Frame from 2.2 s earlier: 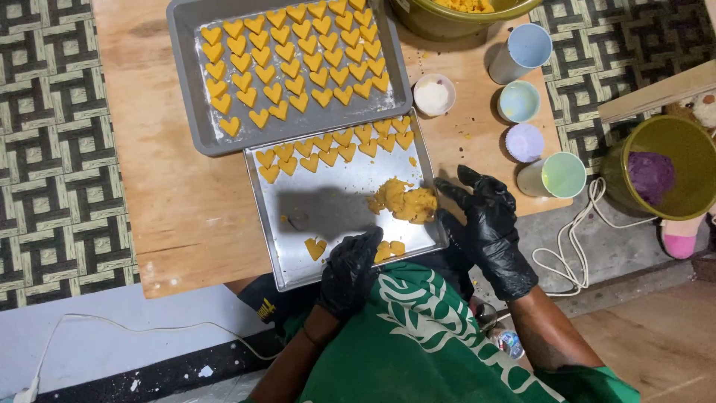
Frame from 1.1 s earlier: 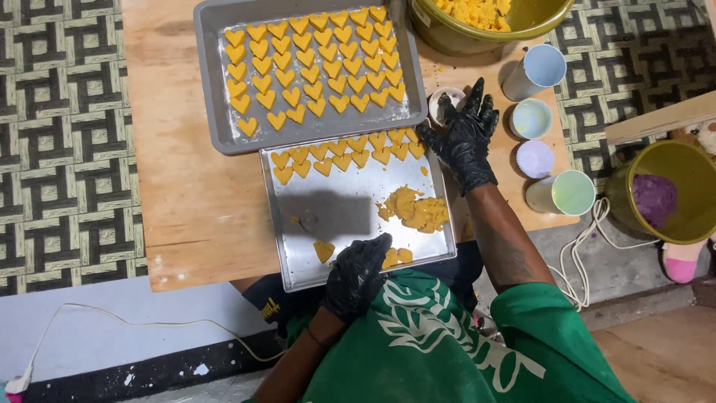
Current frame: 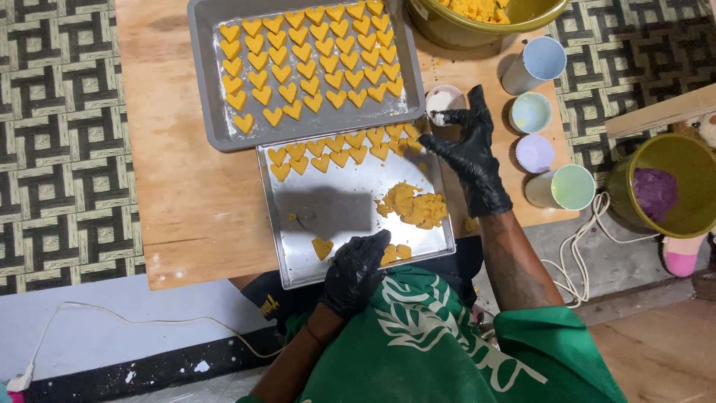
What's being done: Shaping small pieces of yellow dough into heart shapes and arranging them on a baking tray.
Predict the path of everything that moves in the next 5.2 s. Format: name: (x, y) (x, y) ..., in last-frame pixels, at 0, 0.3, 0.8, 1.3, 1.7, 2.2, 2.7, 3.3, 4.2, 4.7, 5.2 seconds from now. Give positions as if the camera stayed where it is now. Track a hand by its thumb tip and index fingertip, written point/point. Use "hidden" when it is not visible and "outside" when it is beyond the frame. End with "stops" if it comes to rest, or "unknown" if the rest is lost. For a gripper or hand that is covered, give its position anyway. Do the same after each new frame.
lump of yellow dough: (414, 206) (414, 206) (414, 206) (414, 206) (414, 206) (414, 206) (414, 206) (414, 206) (402, 201) (395, 205) (389, 244)
left hand: (389, 273)/(390, 237) (390, 265)/(381, 236) (386, 272)/(384, 247) (397, 272)/(388, 252) (438, 267)/(438, 251) (493, 238)/(480, 224) (479, 241)/(466, 236) (421, 212)/(422, 201) (412, 272)/(387, 209) (400, 258)/(380, 209) (400, 260)/(371, 210)
right hand: (415, 150)/(457, 97) (346, 226)/(352, 179) (353, 235)/(350, 188) (358, 235)/(339, 210) (436, 188)/(427, 171) (461, 159)/(453, 148) (464, 155)/(456, 144) (442, 154)/(435, 143) (417, 221)/(413, 193) (406, 216)/(400, 181) (381, 239)/(376, 215)

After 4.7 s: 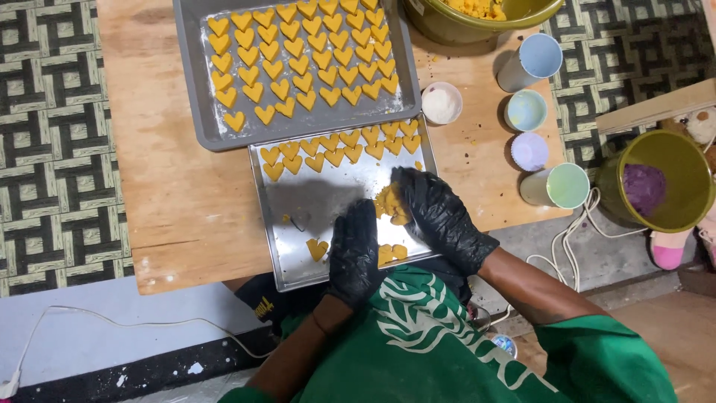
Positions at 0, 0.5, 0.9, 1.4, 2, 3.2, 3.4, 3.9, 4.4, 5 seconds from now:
lump of yellow dough: (392, 204) (386, 243) (395, 233) (395, 233) (385, 251) (387, 237) (390, 235) (383, 246) (388, 243) (395, 238)
left hand: (397, 258)/(376, 207) (397, 259)/(367, 210) (395, 264)/(367, 209) (397, 258)/(370, 208) (356, 248)/(353, 222) (366, 253)/(365, 215) (379, 266)/(373, 219) (385, 269)/(376, 226) (380, 263)/(377, 227) (389, 262)/(393, 219)
right hand: (402, 215)/(396, 179) (378, 239)/(372, 214) (387, 212)/(393, 175) (382, 214)/(398, 175) (357, 232)/(358, 210) (391, 221)/(393, 198) (391, 247)/(383, 203) (384, 245)/(377, 221) (389, 248)/(372, 221) (419, 231)/(404, 210)

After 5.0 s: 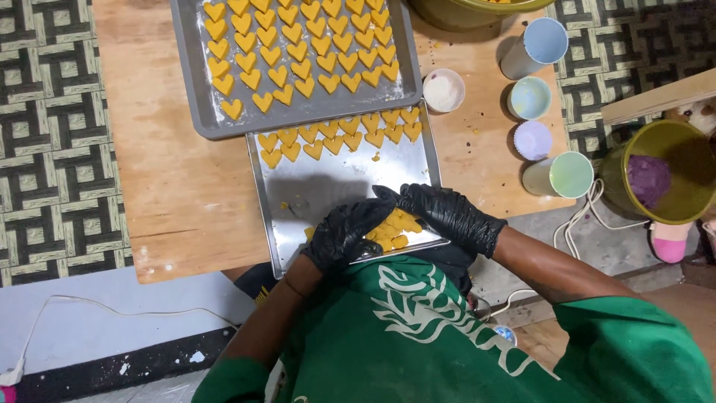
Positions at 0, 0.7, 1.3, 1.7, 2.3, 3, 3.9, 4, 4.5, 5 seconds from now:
lump of yellow dough: (393, 227) (392, 229) (389, 229) (390, 227) (387, 217) (380, 210) stops
left hand: (386, 251)/(391, 208) (379, 242)/(383, 210) (381, 247)/(389, 205) (384, 248)/(392, 203) (385, 226)/(386, 191) (386, 235)/(381, 179) (390, 230)/(387, 175) (393, 229)/(384, 174) (393, 225)/(381, 176) (381, 205)/(379, 174)
right hand: (418, 221)/(402, 199) (406, 240)/(399, 201) (404, 238)/(397, 197) (404, 235)/(400, 194) (373, 243)/(374, 184) (371, 196)/(385, 186) (388, 228)/(379, 191) (391, 227)/(379, 187) (405, 236)/(385, 187) (386, 228)/(376, 184)

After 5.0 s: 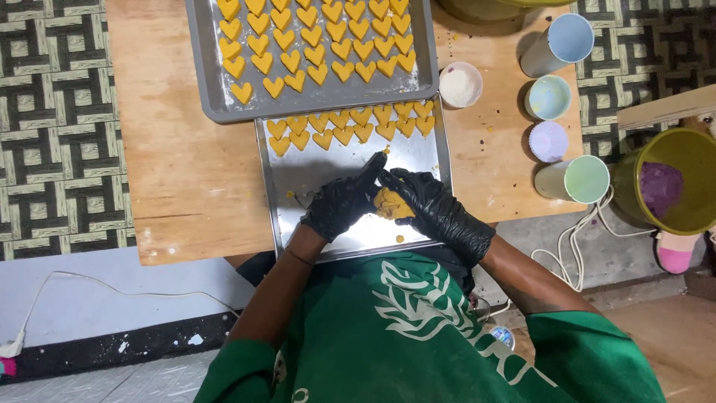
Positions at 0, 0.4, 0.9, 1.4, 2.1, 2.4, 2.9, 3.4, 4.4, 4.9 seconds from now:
lump of yellow dough: (392, 204) (391, 204) (388, 203) (388, 202) (379, 201) (377, 199) (378, 199) (375, 198) (390, 196) (384, 194)
small piece of yellow dough: hidden hidden hidden hidden hidden hidden hidden hidden (436, 186) (437, 166)
left hand: (389, 202)/(389, 170) (392, 227)/(393, 170) (394, 218)/(389, 153) (398, 206)/(384, 159) (344, 192)/(337, 162) (292, 191)/(280, 173) (310, 203)/(308, 179) (311, 196)/(287, 167) (389, 216)/(374, 158) (432, 196)/(416, 186)
right hand: (392, 225)/(385, 179) (391, 244)/(382, 176) (388, 215)/(386, 178) (383, 220)/(383, 179) (366, 200)/(374, 187) (366, 194)/(369, 176) (377, 212)/(365, 168) (384, 199)/(362, 182) (443, 173)/(428, 162) (427, 168)/(430, 150)

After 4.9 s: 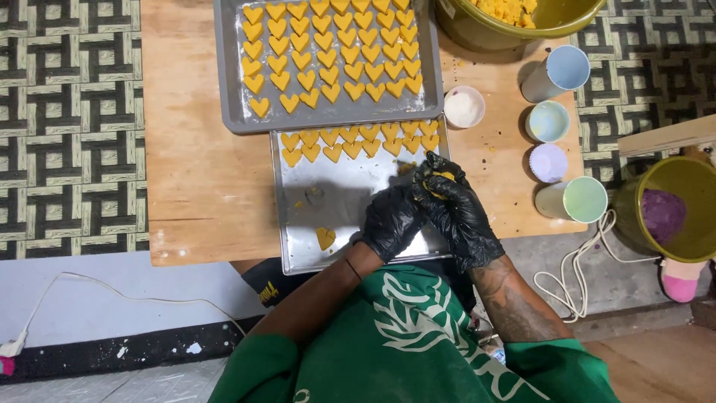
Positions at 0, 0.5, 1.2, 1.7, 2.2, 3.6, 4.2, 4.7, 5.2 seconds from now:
metal heart-shaped cookie cutter: (314, 196) (314, 196) (314, 196) (340, 188) (349, 188) hidden (357, 189) stops
small piece of yellow dough: (441, 180) (442, 176) (444, 170) (418, 159) (391, 168) hidden (368, 178) (365, 179) (365, 184)
left hand: (435, 210)/(420, 200) (430, 216)/(429, 198) (311, 197)/(304, 172) (342, 198)/(337, 181) (354, 199)/(344, 170) (348, 187)/(341, 194) (360, 201)/(350, 191) (360, 206)/(350, 193) (361, 211)/(348, 199)
right hand: (431, 182)/(434, 165) (433, 160)/(433, 152) (464, 142)/(440, 137) (417, 159)/(418, 139) (378, 165)/(380, 146) (348, 176)/(346, 165) (360, 181)/(361, 168) (359, 185)/(360, 170) (358, 172)/(353, 166)

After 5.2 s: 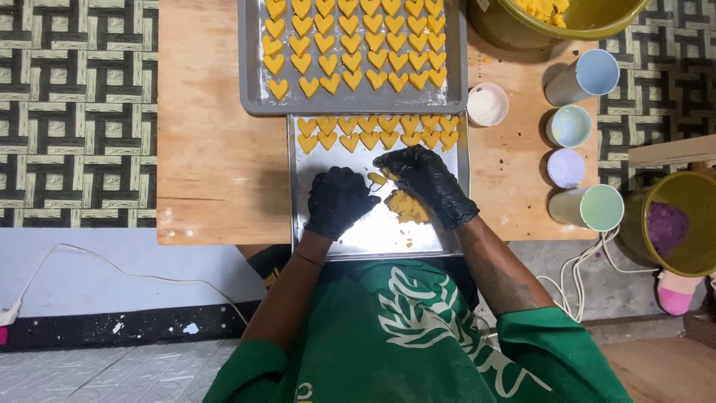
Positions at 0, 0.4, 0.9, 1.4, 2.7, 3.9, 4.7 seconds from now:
metal heart-shaped cookie cutter: (374, 182) (375, 181) (374, 178) (377, 180) (380, 183) (385, 178) (389, 180)
left hand: (375, 202)/(362, 189) (387, 188)/(376, 160) (392, 184)/(372, 161) (388, 187)/(369, 172) (390, 192)/(378, 167) (378, 173)/(366, 181) (394, 170)/(371, 172)
right hand: (380, 162)/(374, 156) (384, 177)/(379, 166) (376, 178)/(380, 166) (387, 168)/(385, 162) (391, 172)/(393, 168) (401, 160)/(401, 167) (402, 168)/(403, 169)

